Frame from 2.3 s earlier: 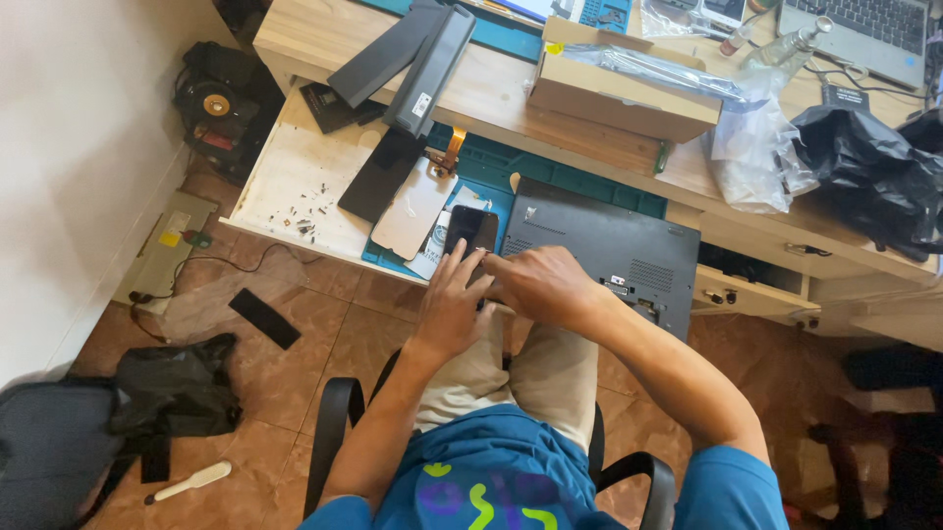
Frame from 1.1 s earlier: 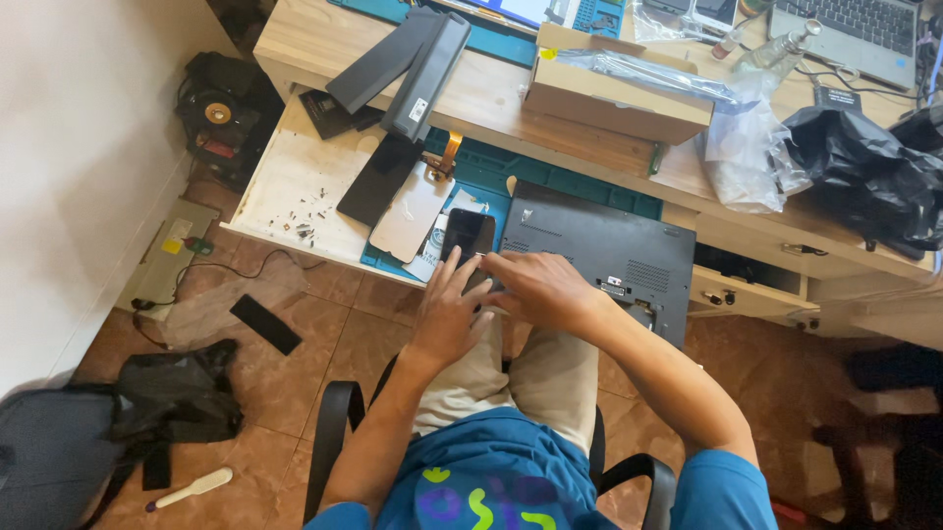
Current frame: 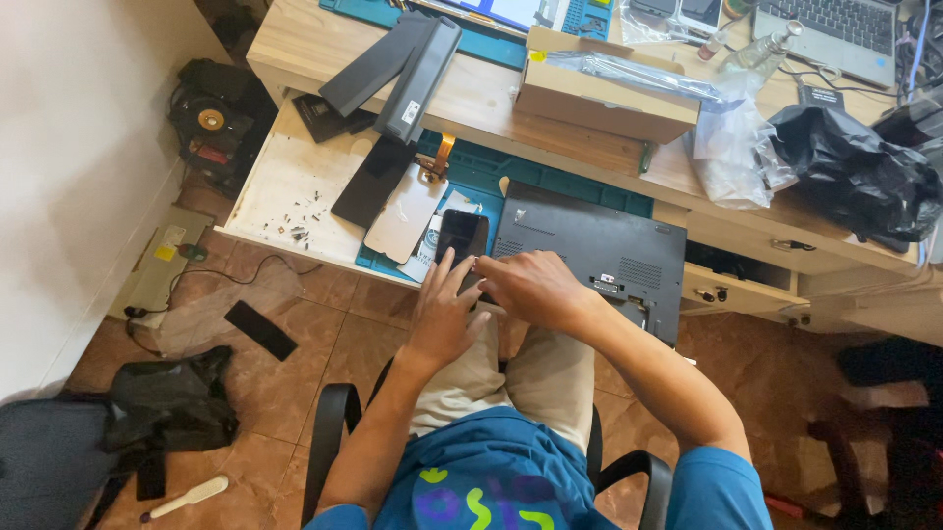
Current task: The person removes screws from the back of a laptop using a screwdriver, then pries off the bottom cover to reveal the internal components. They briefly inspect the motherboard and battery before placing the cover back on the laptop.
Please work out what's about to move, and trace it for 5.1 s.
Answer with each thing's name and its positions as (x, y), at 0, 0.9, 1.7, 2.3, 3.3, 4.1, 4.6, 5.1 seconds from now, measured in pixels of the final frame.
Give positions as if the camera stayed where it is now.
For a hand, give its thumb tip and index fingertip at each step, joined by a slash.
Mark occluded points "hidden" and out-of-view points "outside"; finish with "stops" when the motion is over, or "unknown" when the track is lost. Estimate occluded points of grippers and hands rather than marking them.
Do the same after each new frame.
slim screwdriver with red cap: (474, 265) (474, 264) (476, 267) (639, 285) (709, 354) (700, 354) stops
left hand: (486, 314)/(487, 285) (481, 314)/(486, 283) (480, 314)/(486, 282) (528, 304)/(530, 266) (611, 336)/(615, 279) stops
right hand: (492, 287)/(485, 277) (492, 298)/(486, 281) (487, 312)/(488, 280) (632, 290)/(635, 276) (712, 360)/(716, 353) (696, 364)/(707, 355) (692, 364)/(707, 344) (687, 357)/(703, 339)

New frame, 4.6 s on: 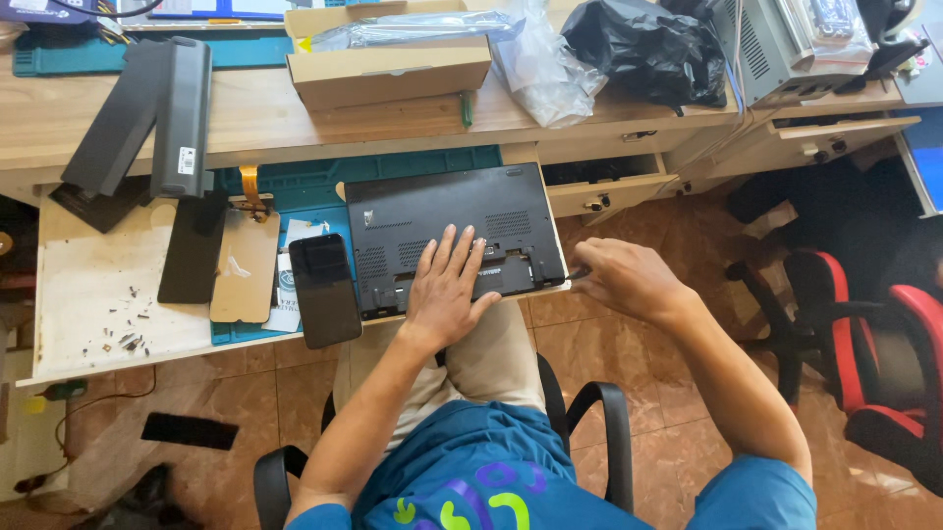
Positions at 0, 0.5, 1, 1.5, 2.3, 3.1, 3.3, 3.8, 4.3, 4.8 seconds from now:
slim screwdriver with red cap: (579, 274) (578, 273) (580, 272) (580, 273) (584, 277) (586, 275) (586, 274) (585, 274) (591, 273) (488, 136)
right hand: (577, 291)/(582, 267) (570, 287)/(577, 264) (578, 283)/(578, 257) (576, 286)/(575, 260) (585, 274)/(584, 261) (584, 288)/(575, 261) (585, 284)/(578, 262) (582, 281)/(575, 259) (594, 282)/(592, 267) (492, 145)/(493, 134)

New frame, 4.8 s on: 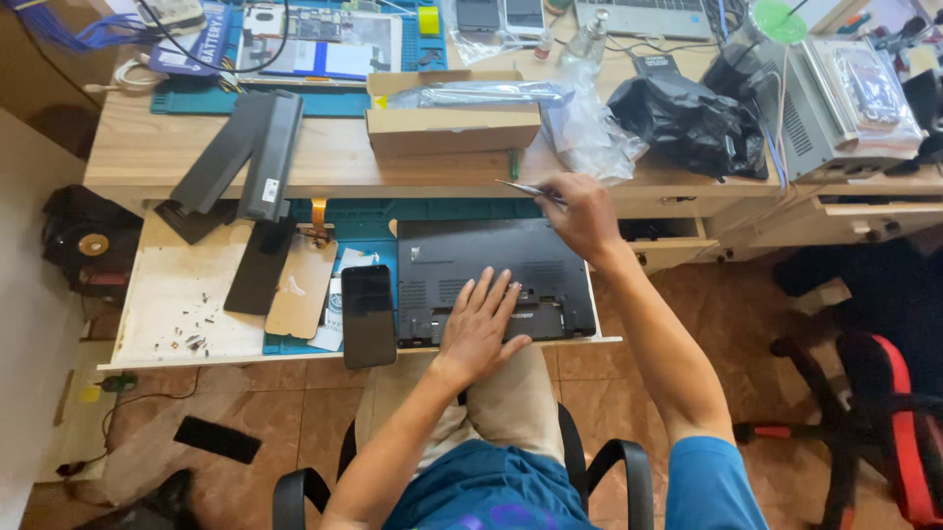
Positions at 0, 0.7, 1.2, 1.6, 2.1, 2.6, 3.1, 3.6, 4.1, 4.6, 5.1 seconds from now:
slim screwdriver with red cap: (533, 191) (464, 156) (466, 165) (459, 172) (370, 227) (353, 225) stops
left hand: (531, 341)/(517, 286) (531, 340)/(516, 286) (530, 340)/(517, 286) (531, 341)/(516, 285) (529, 337)/(515, 305) (452, 286)/(422, 246) (433, 228)/(401, 219) (433, 219)/(408, 208) (457, 206)/(426, 206) (455, 201)/(425, 202) (469, 187)/(428, 197)
right hand: (536, 199)/(538, 190) (476, 164)/(481, 174) (502, 168)/(503, 167) (480, 182)/(484, 180) (388, 241)/(383, 236) (452, 234)/(456, 222) (559, 223)/(574, 215) (556, 219)/(574, 212) (557, 216)/(573, 214) (560, 214)/(578, 208) (582, 209)/(603, 199)

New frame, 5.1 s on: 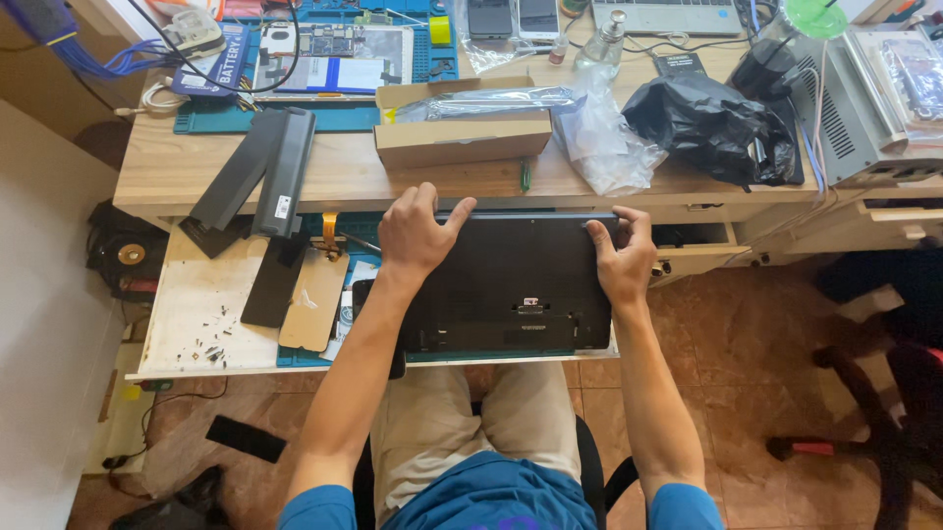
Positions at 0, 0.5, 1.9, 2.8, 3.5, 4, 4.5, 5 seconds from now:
left hand: (474, 204)/(434, 214) (478, 268)/(431, 240) (475, 269)/(435, 242) (476, 278)/(424, 245) (472, 288)/(420, 247) (474, 297)/(417, 253) (471, 300)/(416, 255) (445, 266)/(415, 256)
right hand: (594, 223)/(617, 212) (609, 245)/(643, 225) (611, 255)/(647, 233) (609, 258)/(649, 235) (592, 239)/(621, 217) (434, 236)/(431, 239) (434, 244)/(433, 248) (438, 272)/(441, 249)

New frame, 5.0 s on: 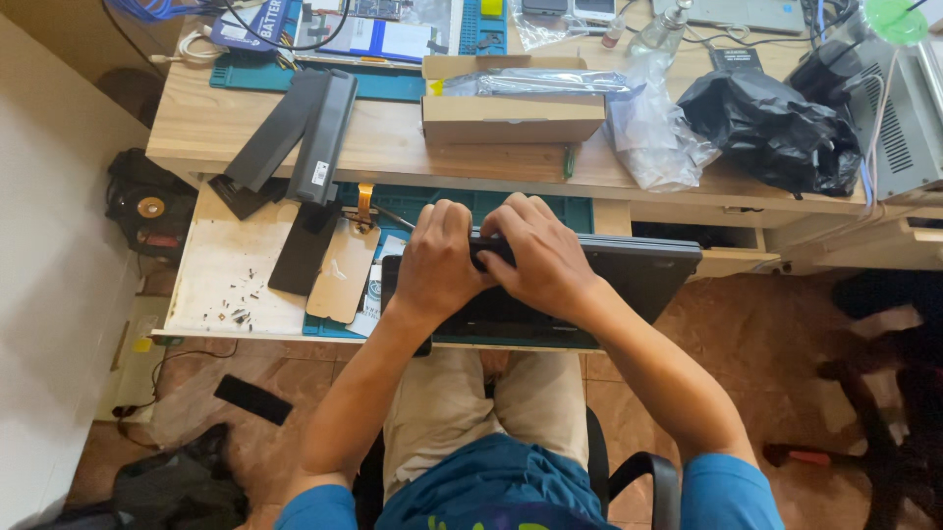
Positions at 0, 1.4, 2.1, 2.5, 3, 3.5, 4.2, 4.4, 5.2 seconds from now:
left hand: (490, 251)/(463, 238) (449, 252)/(438, 242) (507, 289)/(464, 246) (504, 274)/(466, 246) (501, 278)/(466, 253) (504, 299)/(461, 256) stops
right hand: (485, 257)/(491, 234) (451, 258)/(473, 241) (506, 266)/(520, 242) (494, 271)/(501, 241) (488, 277)/(490, 255) (620, 268)/(670, 248) (666, 287)/(728, 270) (667, 295)/(718, 274) (522, 302)/(575, 261)

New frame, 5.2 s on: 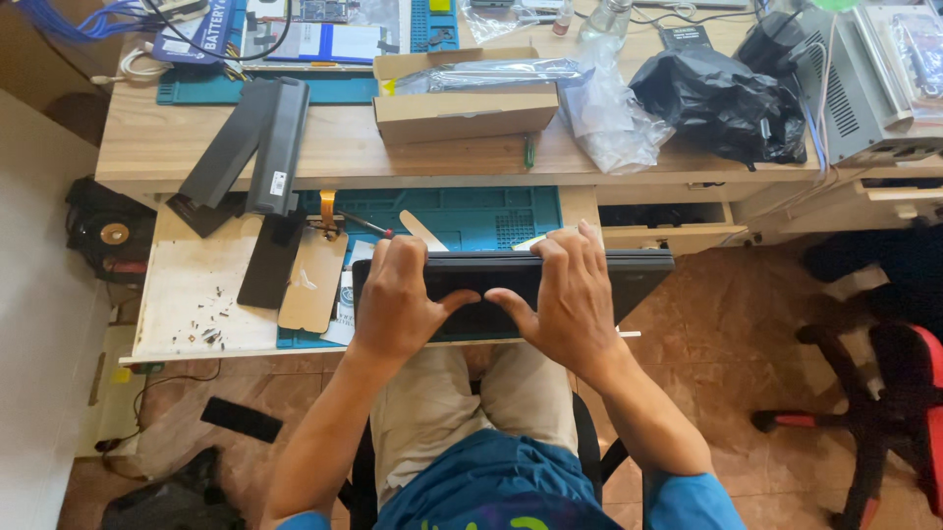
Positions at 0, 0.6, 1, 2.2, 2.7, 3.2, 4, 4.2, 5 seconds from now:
black laptop: (523, 293) (522, 295) (520, 300) (523, 300) (517, 289) (507, 267) (516, 280) stops
left hand: (471, 294)/(428, 259) (469, 287)/(429, 262) (447, 282)/(431, 273) (467, 303)/(425, 269) (442, 272)/(396, 247) (422, 203)/(401, 199) (442, 209)/(420, 214) (452, 215)/(418, 216) (455, 221)/(426, 220)
right hand: (488, 294)/(534, 248) (451, 282)/(469, 256) (430, 292)/(446, 262) (582, 289)/(626, 270) (634, 262)/(656, 245) (589, 261)/(612, 221) (583, 270)/(606, 244) (583, 267)/(605, 241) (596, 266)/(607, 247)

